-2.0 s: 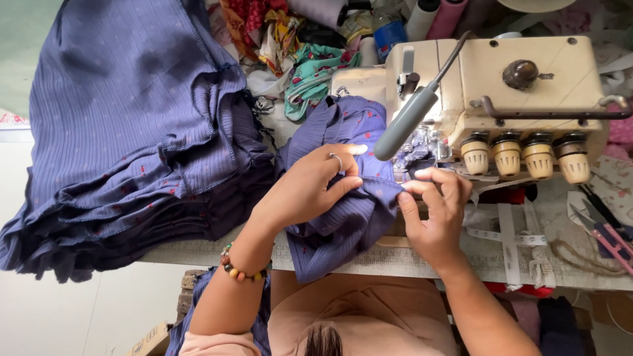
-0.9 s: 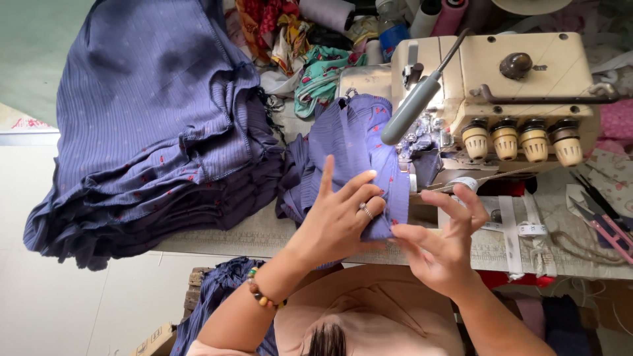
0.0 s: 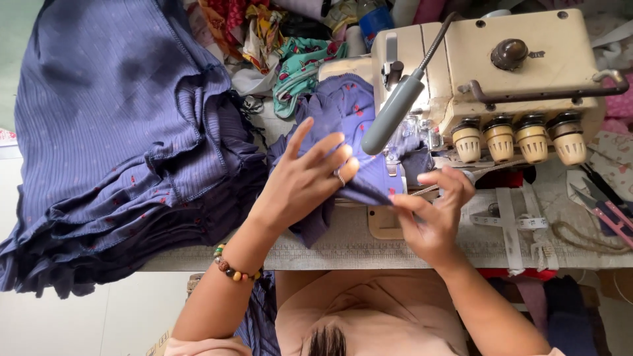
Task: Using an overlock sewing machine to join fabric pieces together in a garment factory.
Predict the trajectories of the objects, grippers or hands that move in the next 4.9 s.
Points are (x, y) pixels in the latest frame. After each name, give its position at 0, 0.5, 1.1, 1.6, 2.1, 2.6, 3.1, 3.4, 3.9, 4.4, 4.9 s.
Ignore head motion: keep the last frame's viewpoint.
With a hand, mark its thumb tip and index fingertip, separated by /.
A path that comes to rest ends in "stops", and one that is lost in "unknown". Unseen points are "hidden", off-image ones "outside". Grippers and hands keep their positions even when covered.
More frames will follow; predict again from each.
purple cherry-print garment: (336, 148) (328, 141) (334, 165) (330, 154) (331, 170) (324, 168) (338, 188) (326, 196) (298, 216) (290, 214) (285, 219)
left hand: (339, 168)/(352, 167) (376, 205)/(368, 183) (396, 226)/(387, 227) (395, 212)/(388, 185) (390, 229)/(406, 223) (268, 167)/(276, 160) (340, 181)/(364, 164) (306, 227)/(309, 218) (262, 258)/(255, 244) (265, 252)/(250, 235) (257, 251)/(244, 242)
right hand: (393, 205)/(394, 205) (391, 194)/(393, 196) (393, 212)/(389, 212) (400, 199)/(392, 193) (391, 204)/(386, 192) (351, 232)/(343, 235) (371, 242)/(377, 247) (365, 247)/(366, 234) (315, 225)/(308, 216) (303, 237)/(316, 228) (309, 232)/(316, 226)

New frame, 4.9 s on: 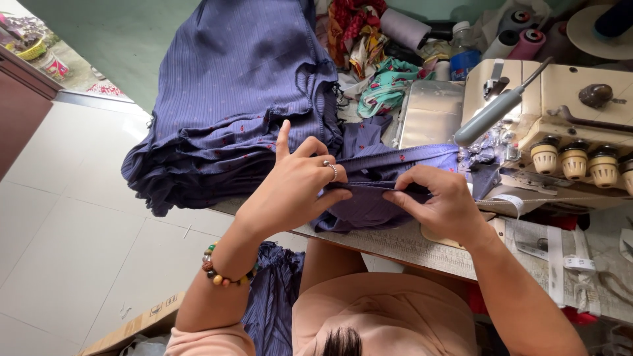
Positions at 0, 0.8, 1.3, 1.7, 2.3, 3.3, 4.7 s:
purple cherry-print garment: (376, 178) (385, 182) (385, 181) (385, 179) (400, 181) (405, 172) (405, 173)
left hand: (348, 196)/(339, 186) (338, 212)/(328, 215) (337, 210)/(327, 213) (337, 209)/(327, 212) (354, 208)/(344, 211) (423, 161)/(416, 163) (451, 235)/(445, 229)
right hand: (390, 197)/(398, 193) (437, 188)/(440, 186) (434, 185)/(434, 184) (435, 185)/(440, 187) (449, 202)/(442, 198) (468, 192)/(465, 186) (461, 267)/(461, 266)

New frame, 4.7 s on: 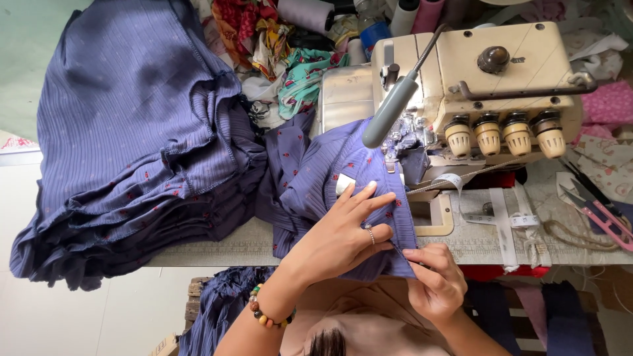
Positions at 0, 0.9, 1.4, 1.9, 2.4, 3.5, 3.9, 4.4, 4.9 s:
purple cherry-print garment: (331, 183) (340, 175) (338, 166) (340, 160) (339, 189) (352, 190) (349, 157) (334, 166) (330, 145)
left hand: (389, 242)/(383, 236) (386, 235)/(384, 205) (375, 225)/(381, 197) (362, 194)/(355, 182) (388, 296)/(357, 285) (344, 211)/(347, 215) (334, 161)/(345, 164) (387, 211)/(393, 215) (372, 161)/(380, 161)
right hand: (410, 268)/(410, 267) (406, 253)/(405, 248) (398, 255)/(399, 249) (394, 213)/(393, 211) (386, 266)/(373, 254) (414, 274)/(402, 265) (402, 194)/(391, 193) (407, 208)/(396, 205) (402, 189)/(401, 178)

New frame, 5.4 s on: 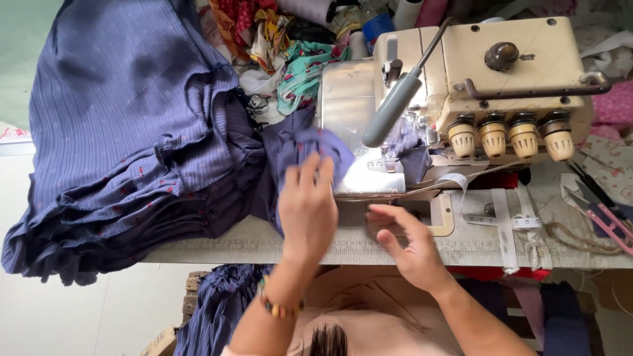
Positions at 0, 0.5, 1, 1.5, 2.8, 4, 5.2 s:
purple cherry-print garment: (297, 158) (327, 217) (334, 225) (353, 233) (338, 230) (348, 236) (335, 229)
left hand: (321, 178)/(329, 163) (427, 281)/(423, 235) (416, 267)/(419, 238) (377, 272)/(357, 239) (342, 245)/(334, 243) (300, 214)/(271, 186) (363, 155)/(352, 150)
right hand: (379, 231)/(371, 210) (413, 204)/(413, 206) (432, 192)/(431, 192) (456, 226)/(442, 220) (388, 240)/(388, 212) (391, 220)/(413, 210) (411, 270)/(403, 252)

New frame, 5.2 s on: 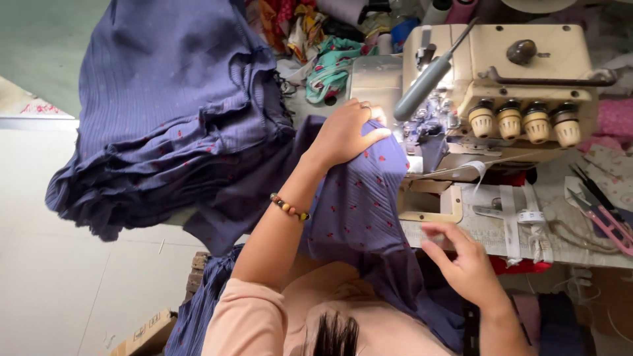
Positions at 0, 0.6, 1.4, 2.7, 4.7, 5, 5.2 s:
purple cherry-print garment: (356, 203) (364, 199) (359, 201) (334, 176) (322, 178) stops
purple ribbed fabric strip: hidden hidden hidden (588, 347) (558, 355) (562, 343) outside
left hand: (390, 135)/(379, 131) (399, 126)/(386, 119) (281, 201)/(276, 200) (330, 261)/(342, 266) unknown
right hand: (424, 246)/(417, 231) (414, 207)/(408, 203) (419, 268)/(425, 267) (435, 303)/(429, 302) (544, 312)/(556, 321) (583, 322)/(587, 333) outside

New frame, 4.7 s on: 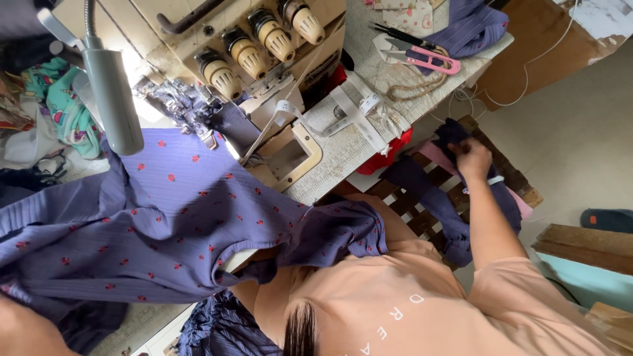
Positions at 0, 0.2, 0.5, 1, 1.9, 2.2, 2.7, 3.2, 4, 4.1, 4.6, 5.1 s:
purple cherry-print garment: (178, 222) (178, 222) (178, 222) (178, 222) (178, 222) (178, 222) (178, 222) (158, 222) (154, 243) (155, 243) (152, 252) (158, 249)
purple ribbed fabric strip: (475, 168) (472, 157) (516, 147) (477, 152) (275, 303) (255, 274) (227, 259) (218, 228) (194, 231) (194, 232) (190, 234) (198, 229)
right hand: (449, 143)/(460, 143) (475, 130)/(482, 135) (553, 116)/(549, 120) (523, 148)/(514, 121) (299, 261)/(278, 249) (325, 229)/(319, 226) (302, 253)/(320, 246) (253, 196)/(266, 174) (242, 194)/(255, 187) (242, 194)/(255, 187) (244, 203)/(236, 192) (240, 189)/(226, 183)

